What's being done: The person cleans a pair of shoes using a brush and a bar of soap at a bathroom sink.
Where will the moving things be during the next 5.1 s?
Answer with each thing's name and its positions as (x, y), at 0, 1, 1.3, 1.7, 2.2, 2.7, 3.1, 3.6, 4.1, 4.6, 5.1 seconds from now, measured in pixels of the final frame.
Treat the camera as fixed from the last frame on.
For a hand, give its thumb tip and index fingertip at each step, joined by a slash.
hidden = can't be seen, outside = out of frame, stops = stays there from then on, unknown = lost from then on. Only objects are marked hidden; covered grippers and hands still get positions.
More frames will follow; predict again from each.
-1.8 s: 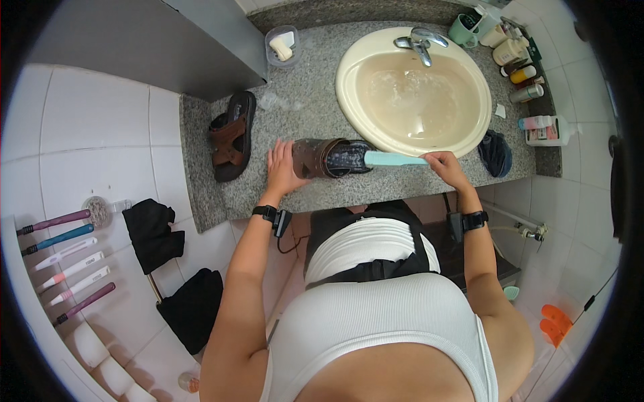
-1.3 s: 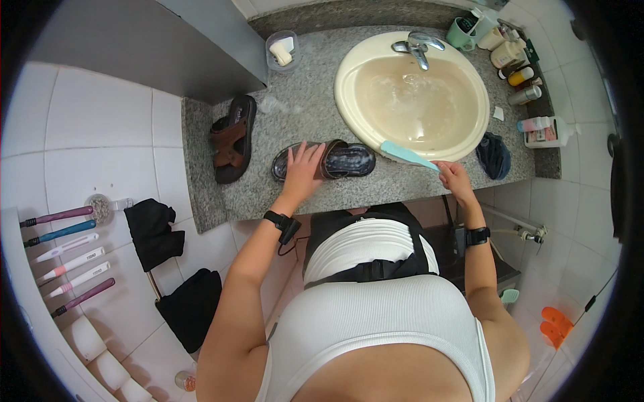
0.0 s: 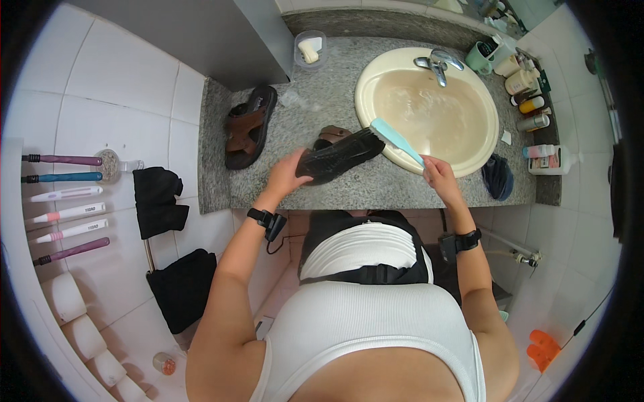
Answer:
brown sandal with black sole: (340, 155) (344, 154) (342, 153) (337, 154) (326, 157) (334, 150) (326, 154) (327, 152) (331, 157) stops
mint green shoe brush: (399, 143) (385, 149) (380, 152) (342, 164) (355, 156) (334, 166) (387, 154) (389, 150) (371, 158) (369, 150) (356, 159)
left hand: (311, 177)/(305, 147) (317, 180)/(315, 153) (314, 180)/(312, 154) (302, 184)/(297, 173) (302, 172)/(296, 158) (304, 172)/(300, 156) (301, 174)/(296, 157) (299, 168)/(296, 153) (294, 174)/(295, 162) (299, 173)/(296, 155) (299, 173)/(296, 153)
right hand: (426, 160)/(416, 160) (386, 182)/(394, 189) (381, 184)/(389, 191) (363, 186)/(372, 194) (365, 188)/(369, 195) (355, 197)/(361, 207) (395, 180)/(398, 190) (398, 174)/(403, 186) (382, 186)/(390, 194) (382, 179)/(383, 147) (375, 182)/(371, 155)

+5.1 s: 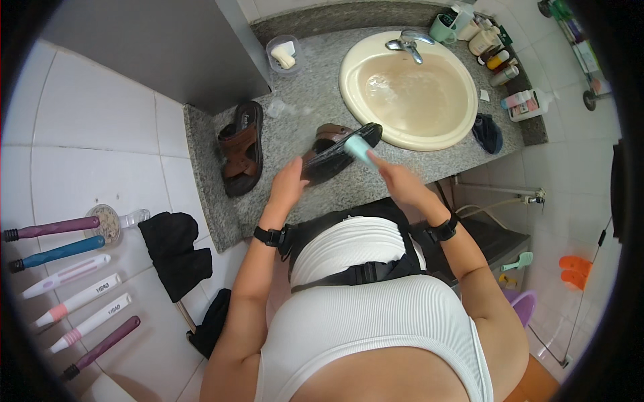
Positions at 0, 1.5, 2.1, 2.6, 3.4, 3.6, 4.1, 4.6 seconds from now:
brown sandal with black sole: (337, 153) (349, 154) (342, 152) (341, 150) (350, 146) (350, 144) (340, 139) (333, 145)
mint green shoe brush: (362, 152) (402, 141) (398, 141) (392, 139) (394, 141) (393, 140) (393, 148) (341, 208)
left hand: (307, 181)/(299, 162) (313, 176)/(314, 148) (322, 192)/(305, 141) (320, 189)/(324, 142) (339, 193)/(320, 147) (347, 197)/(334, 143) (324, 182)/(321, 136) (310, 181)/(312, 139)
right hand: (387, 169)/(376, 144) (413, 153)/(407, 138) (412, 156)/(406, 140) (407, 154)/(401, 139) (410, 160)/(404, 143) (407, 158)/(403, 141) (411, 167)/(404, 147) (362, 230)/(334, 199)

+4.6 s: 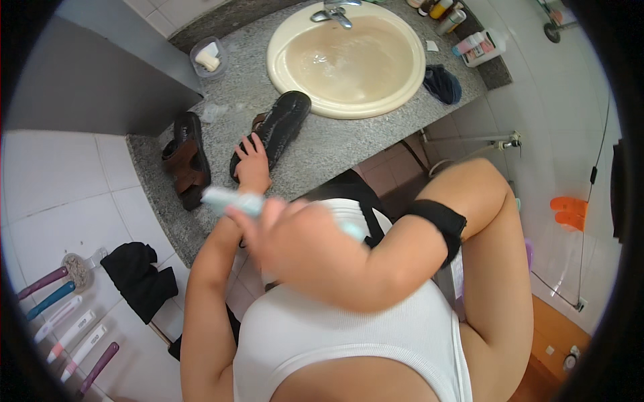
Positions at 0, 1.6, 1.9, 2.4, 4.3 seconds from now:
brown sandal with black sole: (275, 134) (265, 121) (265, 123) (267, 131) (265, 136)
mint green shoe brush: (257, 208) (268, 140) (273, 131) (281, 108) (252, 127)
left hand: (262, 176)/(252, 134) (251, 167)/(242, 154) (252, 168)/(244, 159) (260, 164)/(245, 165) (243, 150)/(231, 139)
right hand: (286, 226)/(247, 201) (303, 144)/(276, 130) (304, 143)/(280, 128) (310, 122)/(287, 105) (283, 139)/(261, 120)

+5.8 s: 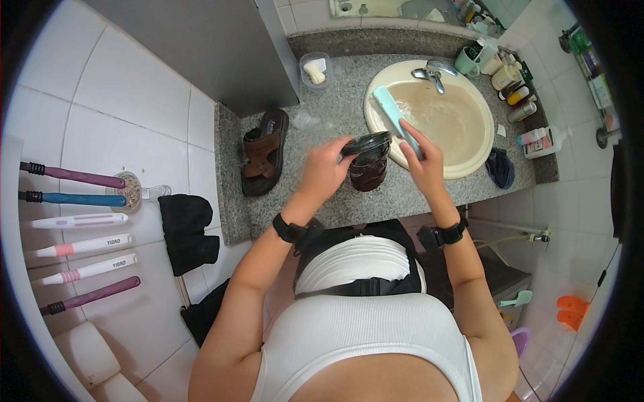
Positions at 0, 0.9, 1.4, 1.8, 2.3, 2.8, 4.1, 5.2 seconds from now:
brown sandal with black sole: (367, 159) (347, 168) (321, 182) (318, 182) (318, 174) (323, 171) hidden (327, 170)
mint green shoe brush: (399, 122) (387, 150) (361, 148) (346, 161) (379, 152) (385, 162) (348, 169) (405, 169)
left hand: (354, 155)/(352, 138) (319, 166)/(320, 149) (286, 198)/(283, 187) (289, 199)/(282, 194) (291, 202)/(287, 194) (294, 189)/(282, 173) unknown
right hand: (397, 147)/(401, 121) (399, 168)/(394, 153) (374, 167)/(364, 149) (369, 179)/(357, 159) (386, 165)/(381, 149) (395, 179)/(391, 162) (360, 170)/(358, 169) (430, 172)/(431, 173)

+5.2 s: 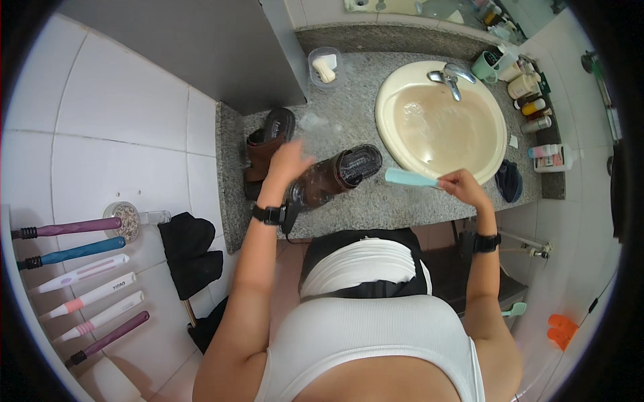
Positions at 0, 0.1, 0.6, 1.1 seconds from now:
mint green shoe brush: (414, 179) (412, 186) (449, 196) (463, 191)
left hand: (313, 160)/(303, 148) (308, 137)/(298, 123) (310, 130)/(296, 127) (308, 125)/(297, 118)
right hand: (440, 185)/(439, 185) (437, 191)/(438, 190) (471, 206)/(472, 203) (483, 202)/(481, 199)

